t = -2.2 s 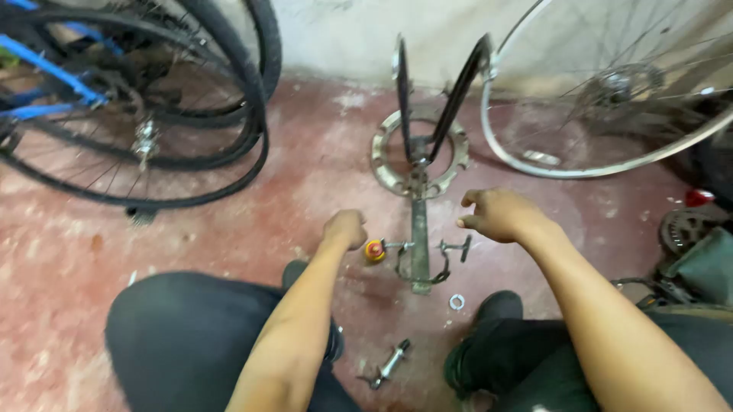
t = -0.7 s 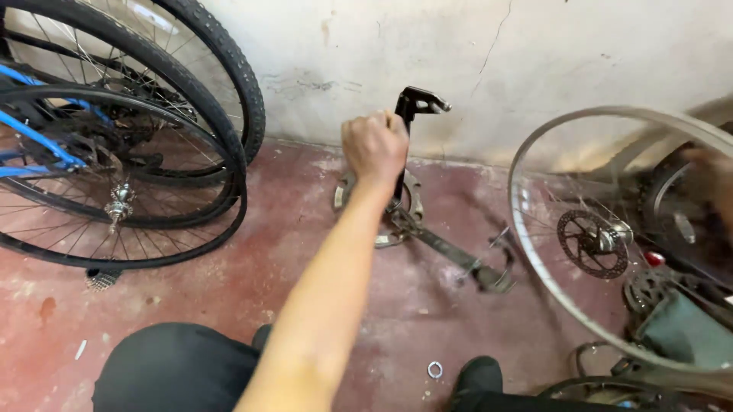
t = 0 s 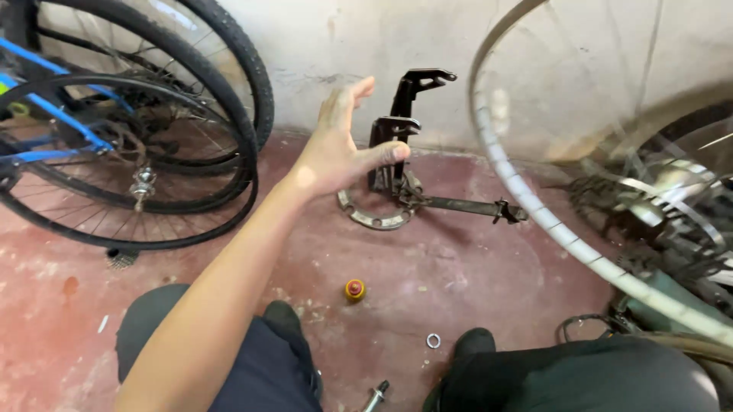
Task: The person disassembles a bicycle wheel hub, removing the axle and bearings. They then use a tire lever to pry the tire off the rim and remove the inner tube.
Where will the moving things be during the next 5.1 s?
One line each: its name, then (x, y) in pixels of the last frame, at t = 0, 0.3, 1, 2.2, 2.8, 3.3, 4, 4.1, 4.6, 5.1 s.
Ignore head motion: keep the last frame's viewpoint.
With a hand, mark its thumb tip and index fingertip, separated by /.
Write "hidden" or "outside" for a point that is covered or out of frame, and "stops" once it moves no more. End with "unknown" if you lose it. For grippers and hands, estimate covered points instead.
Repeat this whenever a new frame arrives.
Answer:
silver bicycle wheel with disc rotor: hidden (483, 216) (404, 206) (397, 199) (395, 199) (395, 197) (408, 206) (410, 214) (436, 227) (404, 223)
left hand: (406, 161)/(370, 84) (375, 176)/(325, 104) (350, 192)/(334, 184) (368, 194)/(347, 180) (368, 193)/(346, 178) (372, 183)/(362, 177) (325, 173)/(322, 153) (335, 174)/(331, 165) (378, 200)/(374, 191) (410, 211)/(409, 192)

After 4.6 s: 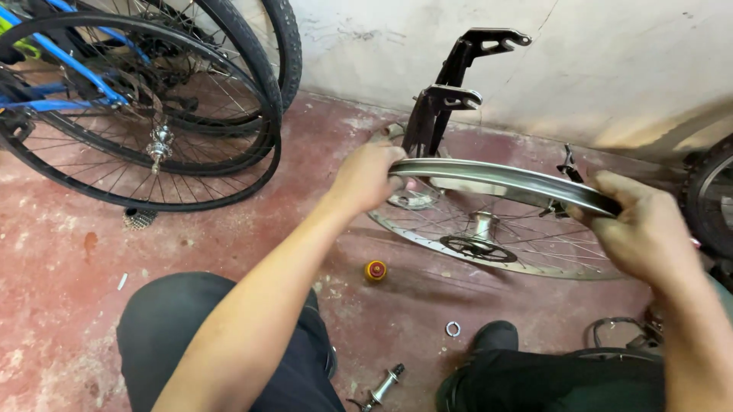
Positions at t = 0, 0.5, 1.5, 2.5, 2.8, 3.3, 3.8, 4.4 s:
silver bicycle wheel with disc rotor: (486, 220) (449, 214) (497, 220) (443, 217) (453, 211) (456, 213) (462, 210) (459, 207)
left hand: (418, 182)/(413, 171) (459, 201)/(461, 179) (399, 203)/(401, 190) (434, 224)/(456, 166) (394, 201)/(400, 185) (409, 202)/(403, 189) (426, 189)/(428, 175) (436, 194)/(459, 169)
right hand: (583, 217)/(580, 204) (562, 228)/(563, 205) (637, 229)/(639, 215) (516, 222)/(520, 199) (540, 210)/(549, 193) (546, 210)/(552, 193) (563, 201)/(556, 183) (525, 201)/(534, 177)

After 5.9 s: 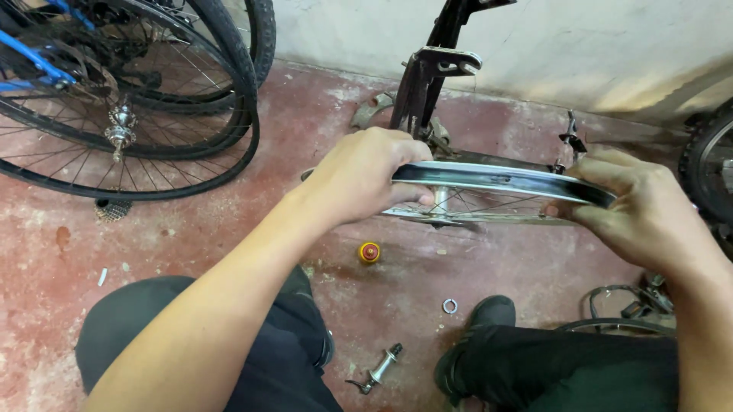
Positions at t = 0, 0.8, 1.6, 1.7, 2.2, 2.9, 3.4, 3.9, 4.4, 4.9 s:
silver bicycle wheel with disc rotor: (443, 197) (462, 146) (464, 157) stops
silver wheel hub: (383, 366) (383, 366) (386, 347) (387, 348) (392, 356) (474, 187) (452, 188) (435, 181) (457, 181) (461, 183)
quick-release skewer with black lever: (362, 387) (362, 387) hidden hidden hidden hidden (436, 233) (428, 228) (451, 222) (449, 215)
small black skewer nut: (396, 348) (396, 348) hidden hidden hidden (456, 130) (433, 116) hidden hidden hidden
left hand: (426, 199)/(422, 179) (431, 87)/(425, 24) (421, 261)/(421, 257) (415, 284)/(411, 281) (399, 308)/(393, 307) (488, 174)/(485, 167) (450, 136)/(437, 109) (414, 126)/(440, 123) (430, 124)/(449, 122) (442, 127)/(458, 123)
right hand: (566, 211)/(561, 187) (570, 130)/(617, 79) (397, 331)/(401, 334) (394, 331)/(399, 329) (392, 339)/(399, 338) (494, 205)/(494, 165) (460, 217)/(434, 208) (439, 220)/(433, 218) (453, 226)/(457, 234) (453, 230)/(463, 235)

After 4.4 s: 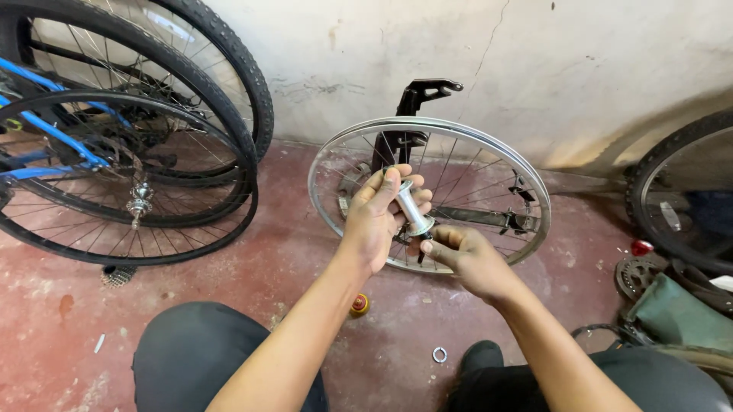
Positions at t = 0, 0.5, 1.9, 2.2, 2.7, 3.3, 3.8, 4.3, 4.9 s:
silver wheel hub: (411, 208) (414, 210) (403, 221) (402, 214) (402, 212) (419, 206) (420, 209) (416, 215) (418, 209)
quick-release skewer with black lever: (420, 250) (418, 244) (432, 274) (437, 271) (429, 237) (439, 256) (448, 274) stops
small black skewer nut: hidden hidden (382, 190) (384, 188) (387, 184) (392, 178) stops
left hand: (390, 171)/(406, 169) (399, 171)/(413, 168) (411, 180)/(392, 187) (395, 172)/(398, 167) (394, 166)/(386, 174) (400, 163)/(408, 156) (409, 167)/(413, 160) (409, 169)/(402, 170) (400, 162)/(409, 157)
right hand: (418, 248)/(422, 256) (419, 253)/(427, 256) (409, 253)/(408, 255) (410, 240)/(415, 247) (414, 237)/(419, 235) (428, 235)/(429, 235) (430, 239)/(429, 241) stops

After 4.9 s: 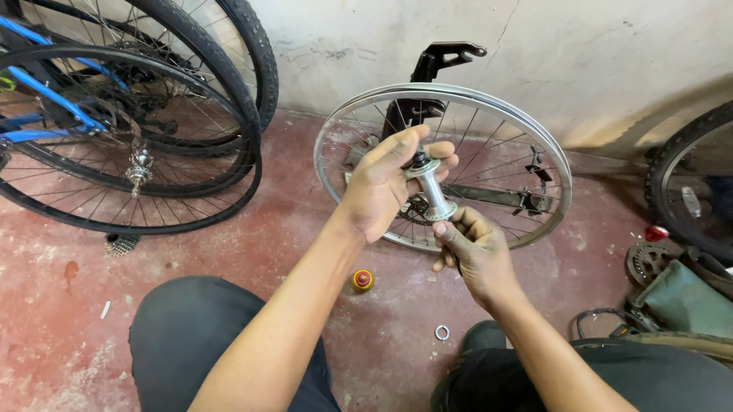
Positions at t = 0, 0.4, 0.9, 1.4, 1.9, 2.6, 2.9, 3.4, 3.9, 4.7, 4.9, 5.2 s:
silver wheel hub: (432, 190) (415, 184) (452, 189) (450, 189) (471, 202) (471, 204) (471, 195) (467, 201) (463, 202) (471, 198) (466, 199) (464, 198)
small black skewer nut: (418, 153) hidden hidden hidden (467, 167) (473, 167) (466, 154) (452, 159) (446, 159) (456, 160) (446, 157) (440, 161)
left hand: (415, 138)/(424, 134) (387, 130)/(396, 142) (425, 154)/(424, 154) (425, 154)/(423, 153) (453, 154)/(463, 151) (473, 184)/(466, 153) (463, 162)/(473, 135) (459, 174)/(452, 151) (459, 169)/(459, 140) (452, 165)/(458, 138) (453, 166)/(456, 134) (451, 165)/(447, 138)
right hand: (440, 225)/(441, 224) (453, 223)/(442, 209) (487, 198)/(469, 216) (485, 197)/(464, 208) (469, 225)/(450, 195) (469, 229)/(450, 197) (464, 223)/(452, 196) (458, 230)/(451, 205) stops

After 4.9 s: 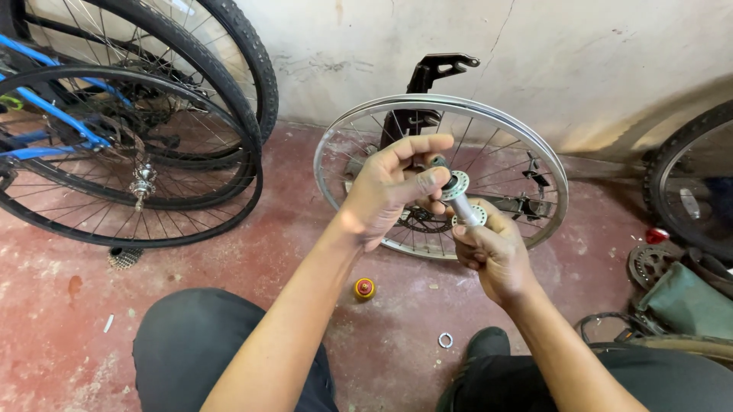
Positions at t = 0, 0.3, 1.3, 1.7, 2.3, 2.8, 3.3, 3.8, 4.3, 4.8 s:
silver wheel hub: (460, 203) (458, 202) (461, 199) (461, 200) (460, 193) (460, 197) (465, 196) (460, 199) (469, 193) (409, 160)
small black skewer nut: (439, 162) (433, 167) (435, 166) (436, 167) (426, 160) (427, 165) (405, 173) (394, 165) (382, 188) hidden
left hand: (445, 171)/(448, 140) (444, 170)/(439, 144) (443, 174)/(441, 153) (449, 173)/(439, 160) (434, 177)/(428, 158) (432, 181)/(439, 156) (403, 172)/(419, 158) (429, 171)/(422, 161) (389, 172)/(403, 163) (406, 155)/(414, 148)
right hand: (460, 231)/(449, 210) (457, 233)/(448, 211) (459, 229)/(453, 209) (460, 230)/(455, 212) (465, 226)/(460, 211) (466, 225)/(460, 206) (470, 224)/(465, 205) (467, 226)/(462, 208) (471, 221)/(460, 205) (432, 230)/(430, 224)

